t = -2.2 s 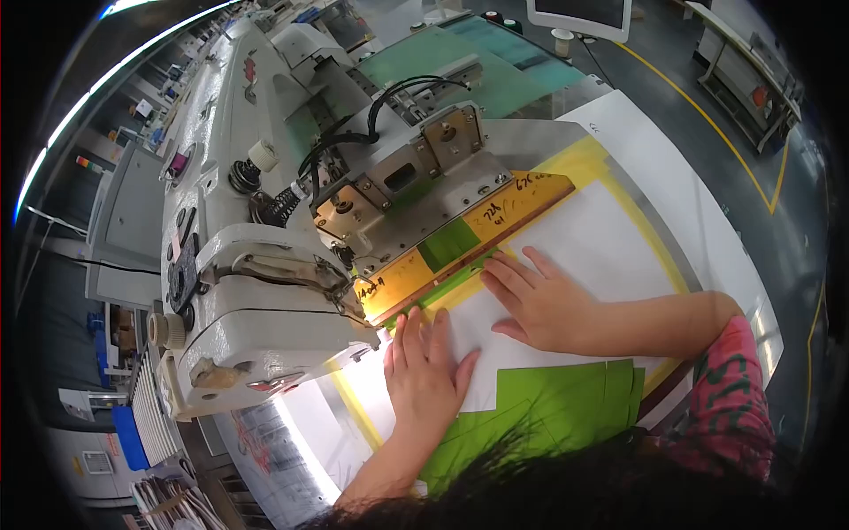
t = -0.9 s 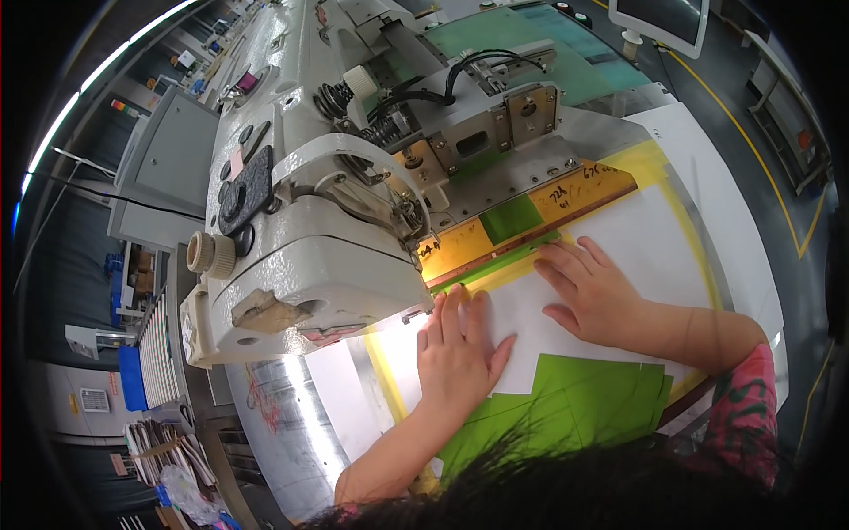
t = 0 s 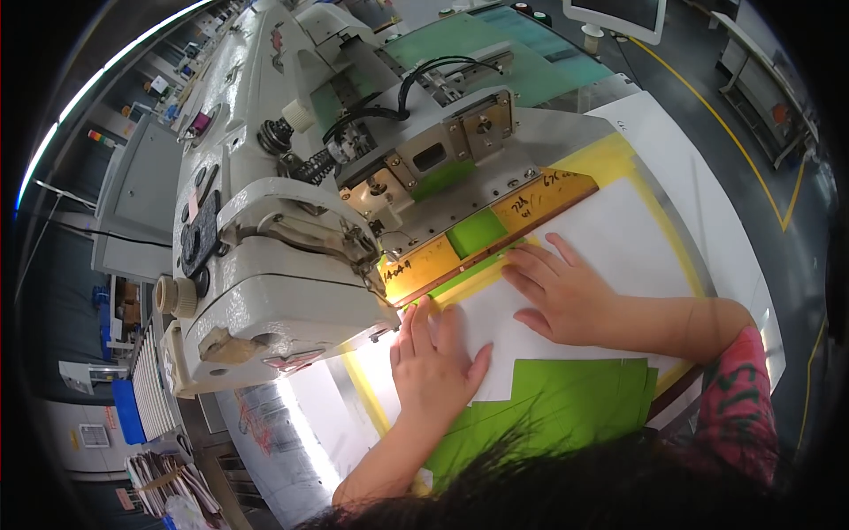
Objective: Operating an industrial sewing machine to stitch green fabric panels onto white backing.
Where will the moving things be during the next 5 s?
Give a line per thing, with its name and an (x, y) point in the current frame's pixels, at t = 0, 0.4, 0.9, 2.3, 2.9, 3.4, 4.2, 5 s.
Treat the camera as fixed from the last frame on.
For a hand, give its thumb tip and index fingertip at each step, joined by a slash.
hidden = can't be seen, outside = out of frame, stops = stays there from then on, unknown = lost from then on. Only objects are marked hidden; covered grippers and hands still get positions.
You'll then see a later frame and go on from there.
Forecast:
notched green fabric panel with white back: (564, 397) (564, 397) (572, 408) (494, 332) (498, 327) (502, 341) (502, 343) (486, 334)
left hand: (481, 348)/(449, 308) (481, 347)/(448, 307) (532, 384)/(526, 365) (472, 345)/(444, 305) (472, 344)/(444, 306) (473, 346)/(441, 307) (488, 341)/(468, 291) (476, 351)/(444, 307)
right hand: (520, 319)/(512, 272) (520, 319)/(513, 273) (576, 356)/(560, 322) (469, 279)/(482, 267) (481, 268)/(501, 248) (497, 327)/(484, 284) (493, 339)/(485, 285) (504, 328)/(493, 277)

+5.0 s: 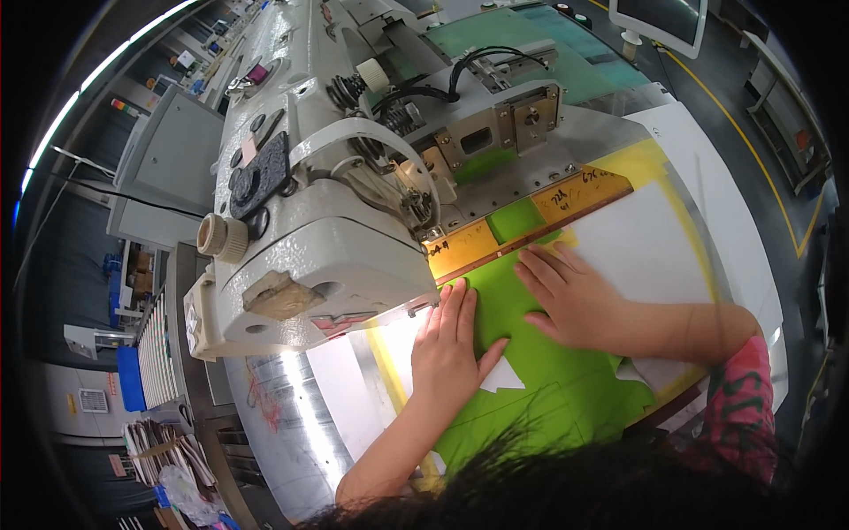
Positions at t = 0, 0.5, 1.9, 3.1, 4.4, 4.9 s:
notched green fabric panel with white back: (517, 321) (516, 320) (505, 335) (527, 319) (513, 324) (515, 323)
left hand: (501, 340)/(473, 292) (503, 339)/(470, 293) (488, 355)/(457, 308) (527, 343)/(504, 296) (617, 387)/(628, 339) (570, 306)/(560, 284)
right hand: (530, 318)/(523, 267) (535, 319)/(529, 265) (525, 333)/(516, 280) (615, 314)/(593, 286) (575, 263)/(566, 255) (571, 265)/(562, 257)

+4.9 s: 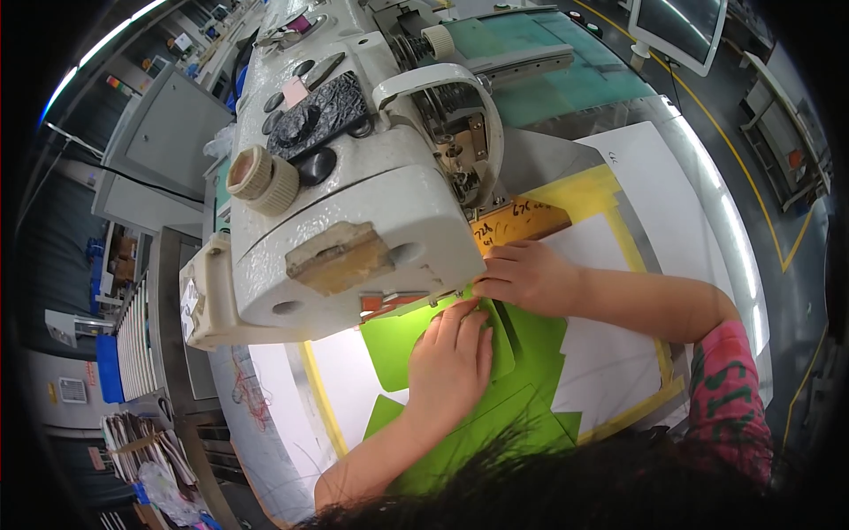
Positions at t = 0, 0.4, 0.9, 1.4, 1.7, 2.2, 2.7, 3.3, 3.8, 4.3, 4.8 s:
small green fabric panel: (437, 260) (437, 260) (437, 260) (437, 260) (437, 260) (437, 260) (437, 260) (437, 260) (437, 260) (562, 275) hidden
notched green fabric panel with white back: (435, 347) (438, 347) (440, 343) (437, 345) (437, 343) (438, 342) (438, 341) (434, 345) (445, 319) (662, 253) (751, 347)
notched green fabric panel with white back: hidden hidden hidden hidden hidden hidden hidden hidden (463, 432) (493, 378) (434, 361)
left hand: (490, 335)/(481, 314) (483, 330)/(467, 301) (482, 332)/(469, 293) (483, 331)/(469, 292) (483, 331)/(469, 292) (481, 332)/(469, 292) (479, 330)/(469, 293) (468, 425)/(426, 408) (462, 394)/(432, 365) (431, 367)/(424, 353) (364, 349)/(366, 321)
right hand: (498, 294)/(488, 287) (502, 298)/(486, 286) (507, 313)/(488, 287) (504, 318)/(487, 287) (503, 316)/(487, 284) (502, 316)/(485, 285) (501, 315)/(488, 291) (464, 392)/(433, 368) (465, 351)/(440, 330) (739, 267)/(733, 247) (766, 366)/(768, 354)

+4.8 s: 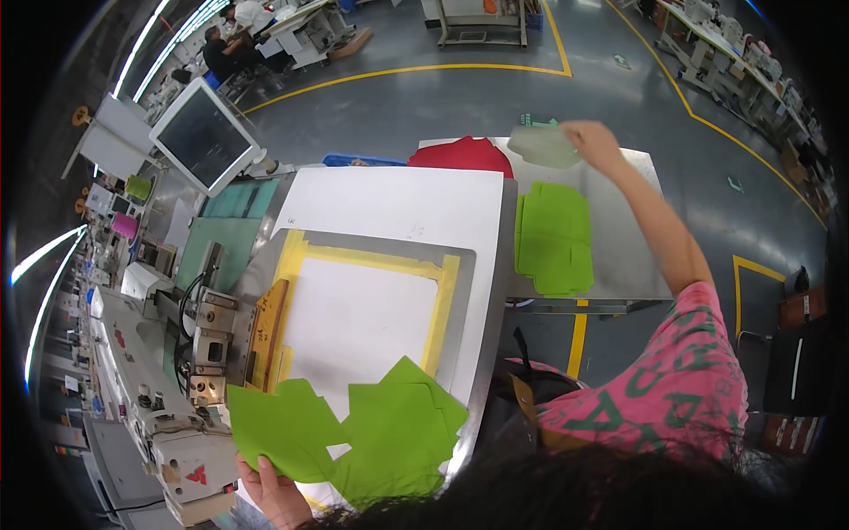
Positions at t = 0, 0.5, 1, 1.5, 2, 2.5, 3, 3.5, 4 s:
notched green fabric panel with white back: (283, 427) (362, 492) (374, 476) stops
small green fabric panel: hidden hidden hidden hidden outside (297, 510) (289, 500) (295, 496) (298, 493)
left hand: (274, 456)/(266, 442) (345, 504)/(328, 493) outside outside outside (260, 513)/(267, 508) (277, 487)/(260, 481) (272, 497)/(276, 497) (270, 482)/(263, 481)
right hand: (571, 133)/(563, 126) (542, 172)/(547, 170) (315, 372)/(312, 369) (317, 385)/(315, 381) (318, 408)/(316, 405) (332, 498)/(321, 511) (321, 496)/(314, 499) (302, 462)/(295, 467) (305, 454)/(300, 459)

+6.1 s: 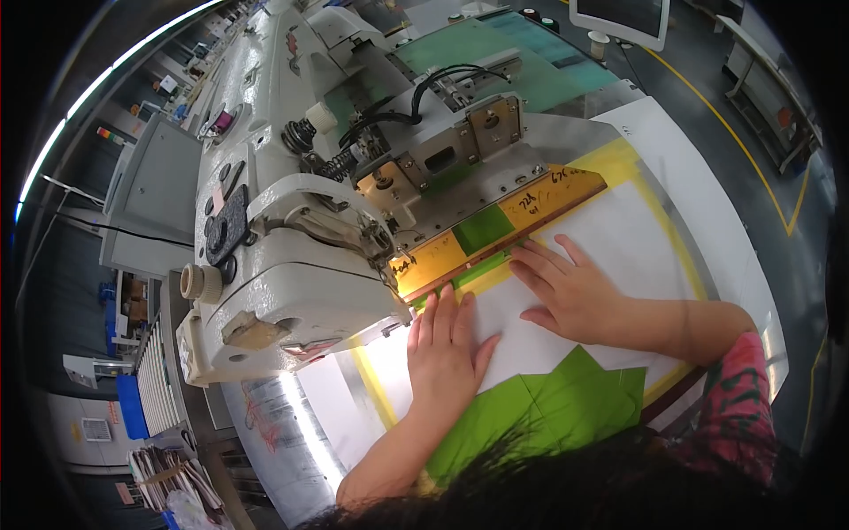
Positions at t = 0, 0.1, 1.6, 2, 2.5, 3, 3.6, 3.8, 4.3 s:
notched green fabric panel with white back: (494, 421) (494, 421) (510, 424) (503, 408) (508, 375) (515, 330) (511, 323) (508, 318) (503, 324)
left hand: (491, 337)/(465, 296) (491, 338)/(464, 297) (495, 398)/(486, 381) (471, 407)/(449, 378) (472, 351)/(474, 328) (477, 336)/(469, 314) (479, 343)/(450, 307) stops
right hand: (526, 315)/(521, 263) (525, 317)/(520, 265) (583, 361)/(571, 342) (518, 376)/(491, 339) (533, 333)/(512, 311) (485, 290)/(494, 276) (478, 285)/(495, 271) (481, 270)/(504, 261) (475, 272)/(503, 256)

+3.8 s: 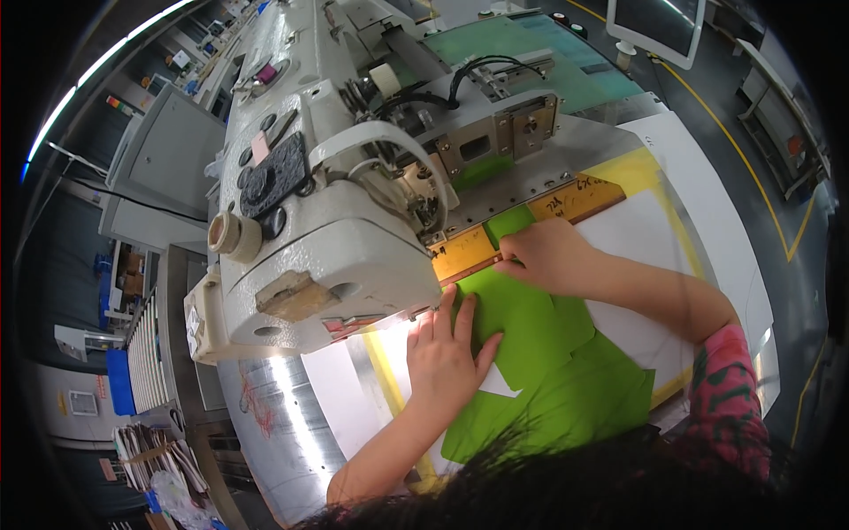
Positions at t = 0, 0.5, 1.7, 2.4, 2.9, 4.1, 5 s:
notched green fabric panel with white back: (520, 318) (518, 325) (499, 335) (502, 327) (501, 327) (510, 325) (497, 343)
left hand: (493, 338)/(466, 298) (491, 340)/(461, 301) (488, 347)/(468, 298) (493, 350)/(464, 303) (493, 354)/(460, 307) (500, 349)/(466, 304) (478, 370)/(447, 324)
right hand: (500, 268)/(522, 261) (493, 270)/(521, 256) (505, 340)/(501, 290) (518, 334)/(511, 280) (519, 334)/(512, 280) (532, 326)/(519, 274) (519, 350)/(506, 296)

